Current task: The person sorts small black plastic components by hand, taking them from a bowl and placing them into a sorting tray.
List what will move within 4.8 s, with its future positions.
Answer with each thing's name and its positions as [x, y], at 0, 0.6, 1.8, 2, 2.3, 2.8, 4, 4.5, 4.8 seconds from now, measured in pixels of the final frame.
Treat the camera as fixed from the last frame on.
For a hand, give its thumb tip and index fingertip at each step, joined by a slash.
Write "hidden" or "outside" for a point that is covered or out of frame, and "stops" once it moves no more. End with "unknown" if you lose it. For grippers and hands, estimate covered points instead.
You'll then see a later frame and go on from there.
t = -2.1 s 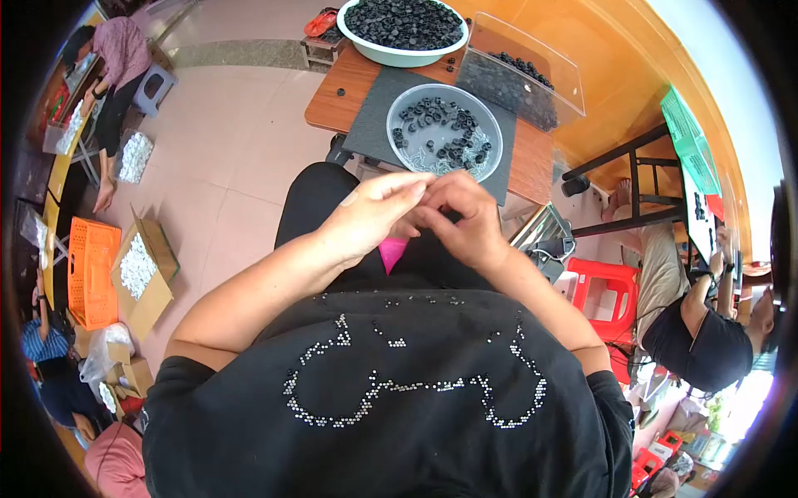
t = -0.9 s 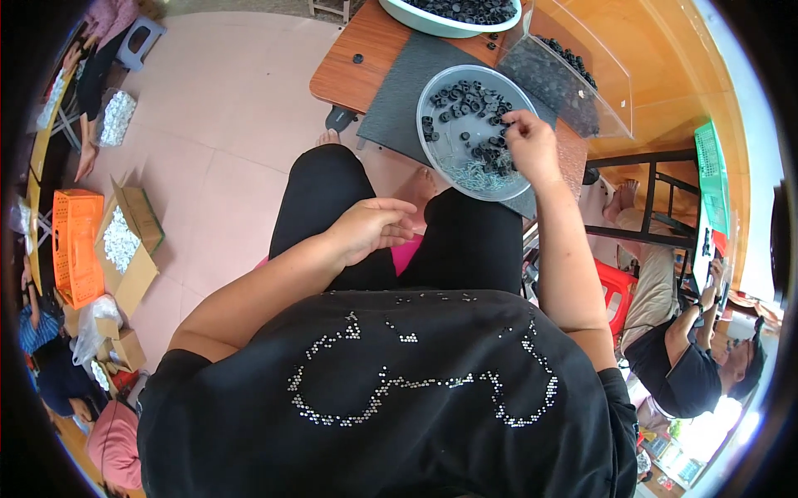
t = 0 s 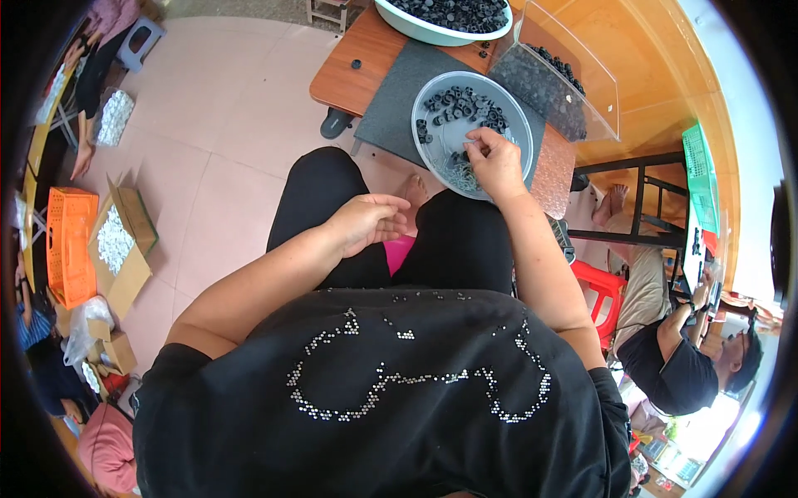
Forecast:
left hand: [397, 206]/[411, 205] [398, 206]/[412, 205] [417, 202]/[424, 194] [416, 204]/[424, 199] [416, 201]/[422, 196] [413, 205]/[416, 200] [409, 204]/[412, 208] [411, 207]/[421, 212] [416, 212]/[425, 209]
right hand: [476, 144]/[475, 138] [455, 151]/[453, 143] [443, 190]/[447, 183] [432, 196]/[438, 197] [438, 190]/[443, 198] [425, 201]/[430, 208] [418, 211]/[426, 217] [427, 207]/[437, 212] [428, 206]/[434, 212]

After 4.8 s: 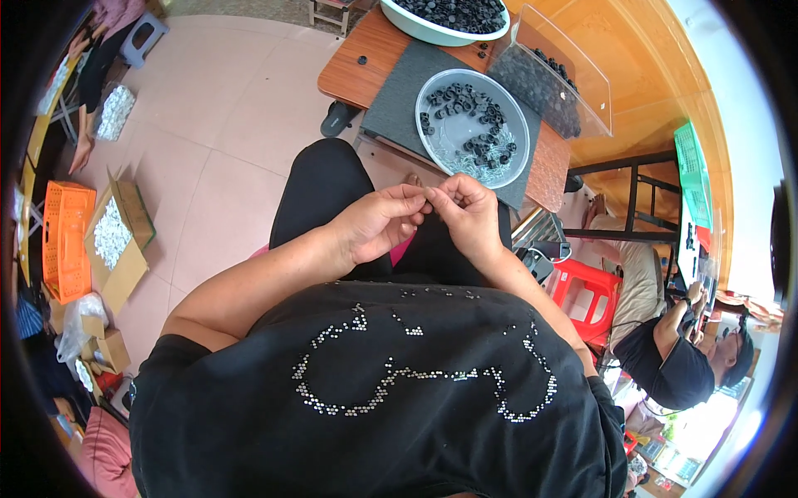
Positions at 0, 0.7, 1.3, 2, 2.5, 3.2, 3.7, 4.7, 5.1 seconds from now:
small black plastic insert: [421, 194] [420, 188] [412, 176] [427, 193] [451, 193] [443, 195] [442, 195] [432, 202] [444, 195]
left hand: [422, 196]/[430, 193] [412, 181]/[418, 184] [401, 168]/[414, 176] [415, 185]/[426, 184] [419, 193]/[431, 190] [418, 187]/[426, 184] [412, 182]/[426, 178] [416, 191]/[429, 182] [417, 189]/[434, 183]
right hand: [433, 190]/[439, 196] [475, 156]/[476, 151] [465, 160]/[470, 154] [431, 198]/[432, 182] [453, 196]/[451, 178] [449, 201]/[443, 189] [451, 203]/[444, 185] [441, 208]/[439, 191] [449, 205]/[449, 188]

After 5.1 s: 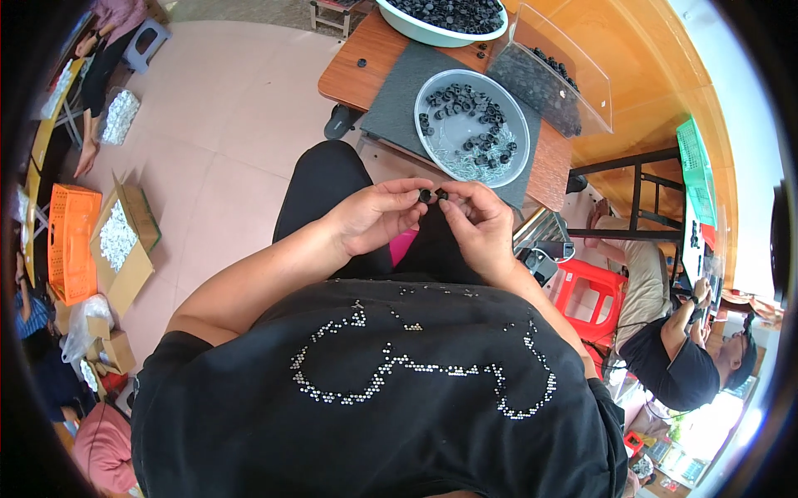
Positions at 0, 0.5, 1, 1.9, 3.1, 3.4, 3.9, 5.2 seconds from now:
small black plastic insert: [441, 194] [434, 198] [436, 196] [435, 197] [425, 202] [438, 190] hidden hidden
left hand: [415, 189]/[432, 182] [417, 189]/[433, 183] [422, 189]/[431, 177] [427, 194]/[439, 182] [425, 212]/[438, 185] [421, 207]/[433, 167] [402, 194]/[412, 177] [406, 169]/[409, 166]
right hand: [447, 204]/[447, 187] [441, 206]/[441, 193] [442, 204]/[445, 191] [442, 207]/[449, 198] [428, 205]/[429, 200] [441, 192]/[445, 184] [502, 115]/[495, 106] [453, 140]/[446, 136]

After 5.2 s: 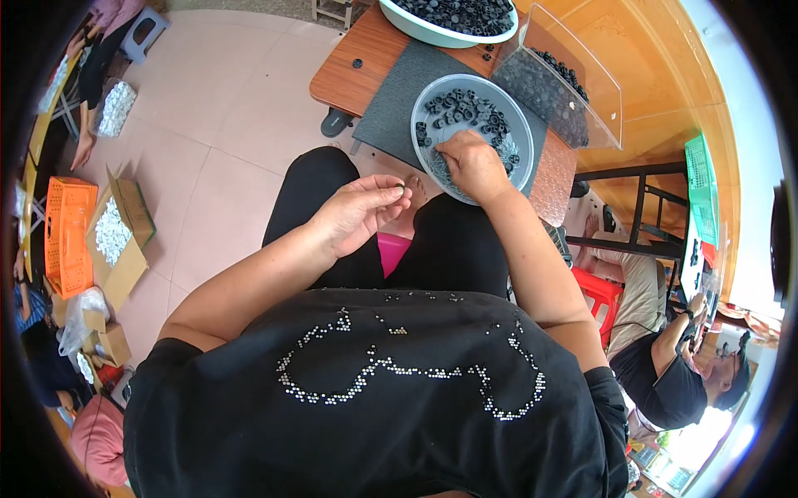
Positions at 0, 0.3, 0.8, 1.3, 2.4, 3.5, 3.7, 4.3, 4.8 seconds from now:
small black plastic insert: [403, 188] [403, 187] [402, 186] [408, 197] [413, 210] [423, 198] [424, 204] [440, 214] [434, 220]
small round black plastic cap: hidden hidden hidden hidden hidden [413, 196] [412, 200] [424, 211] [427, 216]
left hand: [400, 185]/[403, 181] [399, 184]/[408, 179] [396, 185]/[404, 182] [401, 191]/[408, 195] [406, 197]/[415, 204] [405, 188]/[424, 186] [405, 193]/[422, 191] [414, 207]/[436, 196] [417, 212]/[437, 202]
right hand: [453, 151]/[446, 146] [452, 152]/[452, 150] [426, 197]/[425, 194] [423, 202]/[423, 200] [415, 215]/[418, 202] [424, 201]/[425, 184] [423, 209]/[429, 195] [449, 223]/[449, 207] [440, 227]/[443, 217]

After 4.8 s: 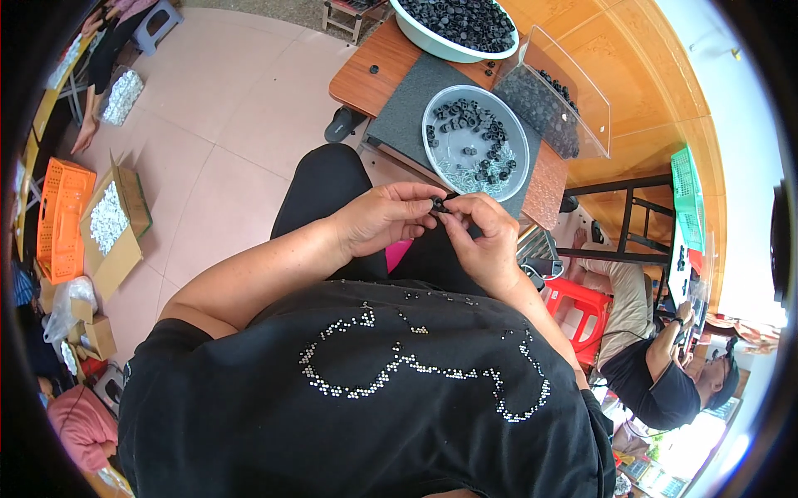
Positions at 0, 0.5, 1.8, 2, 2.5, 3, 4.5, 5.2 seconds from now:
left hand: [429, 199]/[446, 192] [433, 203]/[447, 194] [441, 208]/[454, 188] [442, 210]/[454, 195] [436, 208]/[448, 199] [431, 216]/[443, 212] [408, 195]/[418, 193] [410, 180]/[415, 178]
right hand: [450, 212]/[453, 202] [448, 213]/[454, 203] [451, 210]/[454, 200] [452, 209]/[455, 199] [446, 208]/[450, 184] [438, 220]/[441, 196] [463, 163]/[463, 154] [453, 148]/[458, 149]

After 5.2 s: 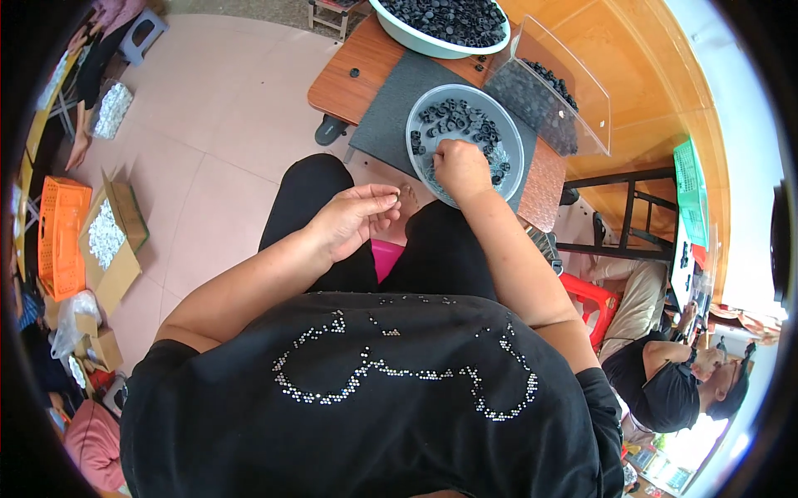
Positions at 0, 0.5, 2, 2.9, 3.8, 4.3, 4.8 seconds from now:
small black plastic insert: hidden [380, 195] [449, 193] [440, 196] [502, 155] [506, 152] [499, 158]
small round black plastic cap: hidden hidden hidden hidden hidden [442, 144] [473, 155]
left hand: [394, 194]/[399, 191] [379, 191]/[382, 188] [441, 183]/[452, 191] [434, 188]/[446, 196] [423, 131]/[427, 119] [442, 144]/[449, 132] [479, 162]/[484, 147]
right hand: [441, 153]/[446, 154] [469, 170]/[468, 167] [470, 186]/[472, 187] [452, 201]/[456, 197] [505, 159]/[508, 152] [512, 156]/[513, 148] [502, 164]/[506, 155]

